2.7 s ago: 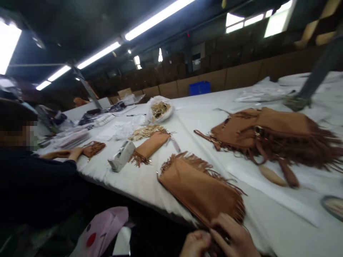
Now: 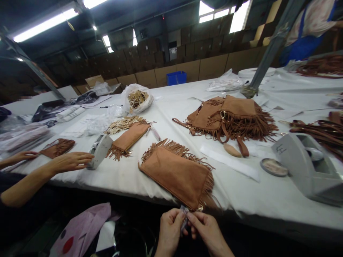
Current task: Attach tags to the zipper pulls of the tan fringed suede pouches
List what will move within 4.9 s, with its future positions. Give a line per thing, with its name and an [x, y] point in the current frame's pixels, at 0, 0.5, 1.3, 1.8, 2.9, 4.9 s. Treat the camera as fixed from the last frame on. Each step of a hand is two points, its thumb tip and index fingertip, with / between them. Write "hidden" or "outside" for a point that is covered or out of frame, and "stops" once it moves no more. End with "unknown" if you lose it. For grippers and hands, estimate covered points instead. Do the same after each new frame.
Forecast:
left hand: [185, 209]/[188, 218] [185, 210]/[186, 214] [184, 211]/[187, 213] [183, 226]/[187, 212] [183, 210]/[187, 223] [183, 212]/[183, 225]
right hand: [186, 210]/[188, 224] [185, 211]/[187, 223] [184, 208]/[188, 222] [184, 209]/[185, 221] [183, 204]/[186, 218] unknown

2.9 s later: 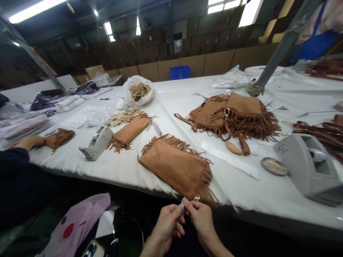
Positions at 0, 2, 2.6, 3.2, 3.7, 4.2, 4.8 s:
left hand: [182, 202]/[185, 214] [181, 205]/[181, 216] [179, 205]/[182, 211] [178, 207]/[184, 209] [178, 208]/[184, 218] [180, 205]/[184, 205] [181, 208]/[183, 212]

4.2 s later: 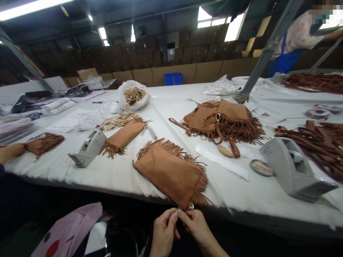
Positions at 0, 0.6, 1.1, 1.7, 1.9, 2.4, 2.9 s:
small clear plastic sleeve: [176, 214] [179, 217] [178, 218] [175, 217] [176, 219] [174, 220] [172, 228]
left hand: [177, 211]/[180, 211] [178, 214]/[179, 218] [177, 214]/[175, 222] [176, 217]/[176, 223] [175, 216]/[176, 227] [173, 219]/[176, 224] [170, 235]/[176, 249]
right hand: [177, 210]/[181, 223] [181, 215]/[184, 217] [186, 213]/[185, 216] [177, 220]/[178, 211] [176, 222]/[178, 205] [182, 207]/[176, 195] [177, 203]/[177, 191]

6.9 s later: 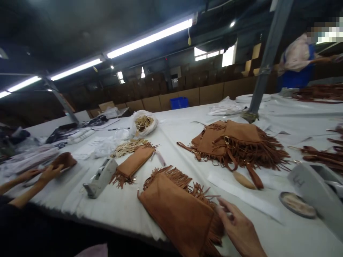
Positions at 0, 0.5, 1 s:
tan fringed suede pouch: hidden [170, 211] [159, 225]

